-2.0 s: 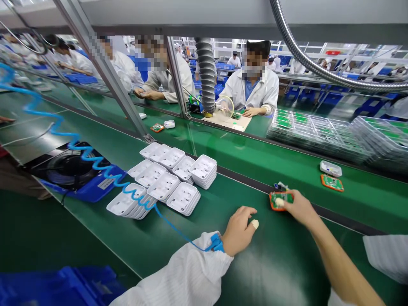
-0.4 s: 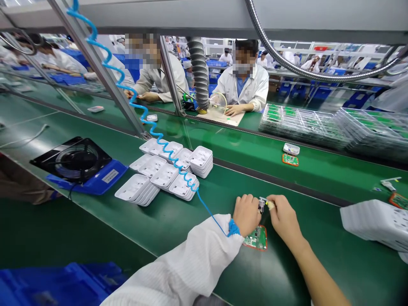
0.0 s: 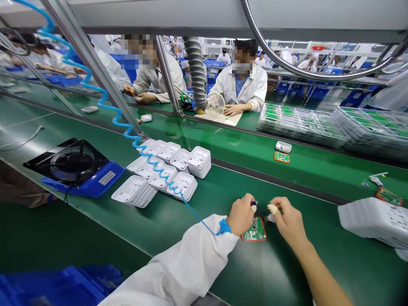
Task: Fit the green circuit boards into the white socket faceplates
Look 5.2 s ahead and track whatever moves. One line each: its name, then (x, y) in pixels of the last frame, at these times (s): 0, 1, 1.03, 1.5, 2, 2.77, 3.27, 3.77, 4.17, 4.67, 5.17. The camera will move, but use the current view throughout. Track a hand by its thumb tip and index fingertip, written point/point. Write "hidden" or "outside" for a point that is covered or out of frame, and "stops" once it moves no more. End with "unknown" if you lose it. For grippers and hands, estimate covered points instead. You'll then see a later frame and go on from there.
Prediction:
green circuit board with orange rim and wired part: (254, 229) (254, 230) (255, 230) (252, 230) (257, 238) (268, 236) (264, 225) (264, 225) (265, 216) (267, 203) (267, 205)
green circuit board with orange rim and wired part: (390, 196) (390, 196) (390, 196) (390, 196) (390, 196) (390, 196) (311, 175) (293, 186) (266, 203) stops
white socket faceplate: (198, 157) (198, 157) (198, 157) (199, 154) (226, 173) (250, 216) (252, 216) (251, 211) (248, 217) (249, 215) (247, 213)
left hand: (251, 208)/(255, 204) (252, 211)/(256, 212) (252, 211)/(256, 212) (216, 165)/(217, 162) (217, 168)/(221, 165) (249, 207)/(252, 203) (250, 208)/(256, 205) (250, 198)/(255, 201) (249, 200)/(255, 202) stops
right hand: (273, 206)/(270, 205) (264, 210)/(259, 214) (263, 211)/(259, 214) (262, 205)/(267, 207) (258, 209)/(255, 206) (263, 203)/(260, 199) (306, 174)/(316, 176) unknown

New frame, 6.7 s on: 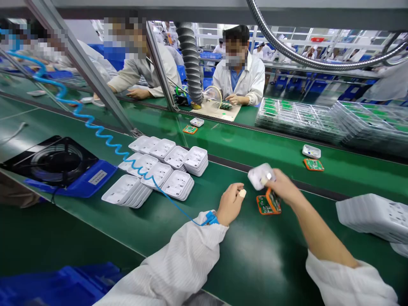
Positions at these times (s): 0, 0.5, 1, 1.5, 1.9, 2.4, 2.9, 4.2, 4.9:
green circuit board with orange rim and wired part: (264, 206) (264, 206) (257, 240) (260, 234) (259, 235) (253, 239) (249, 240) (270, 243) (269, 236)
white socket faceplate: (260, 175) (265, 149) stops
white socket faceplate: (195, 156) (195, 156) (195, 156) (195, 156) (195, 156) (195, 156) (197, 156) (253, 213) (255, 217)
left hand: (243, 193)/(246, 188) (245, 200)/(249, 198) (260, 210)/(257, 208) (258, 216)/(261, 210) (258, 216)/(258, 215) (251, 211)/(253, 206) (191, 147)/(192, 149) (250, 205)/(253, 198) (253, 213)/(256, 202)

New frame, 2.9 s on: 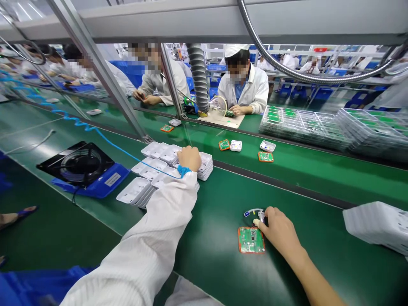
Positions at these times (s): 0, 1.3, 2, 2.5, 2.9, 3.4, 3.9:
green circuit board with orange rim and wired part: (251, 241) (269, 241) (268, 235) (269, 237) (281, 217) (281, 217) (281, 224)
white socket faceplate: (203, 161) (256, 216) (258, 220) (258, 221) (256, 216) stops
left hand: (197, 152)/(198, 154) (253, 209)/(256, 201) (256, 216)/(259, 206) (254, 211)/(257, 208) (253, 206)/(255, 205) stops
right hand: (258, 218)/(267, 220) (263, 215)/(262, 208) (267, 216)/(262, 216) (265, 212)/(263, 208) (259, 217)/(257, 218) (261, 216)/(258, 217) (257, 217)/(255, 219)

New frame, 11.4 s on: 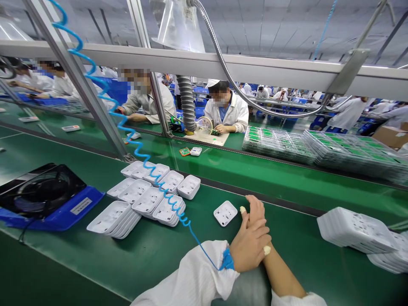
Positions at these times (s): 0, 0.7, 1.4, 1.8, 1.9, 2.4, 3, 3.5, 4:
right hand: (245, 208)/(248, 195) (245, 212)/(244, 199) (244, 213)/(242, 202) stops

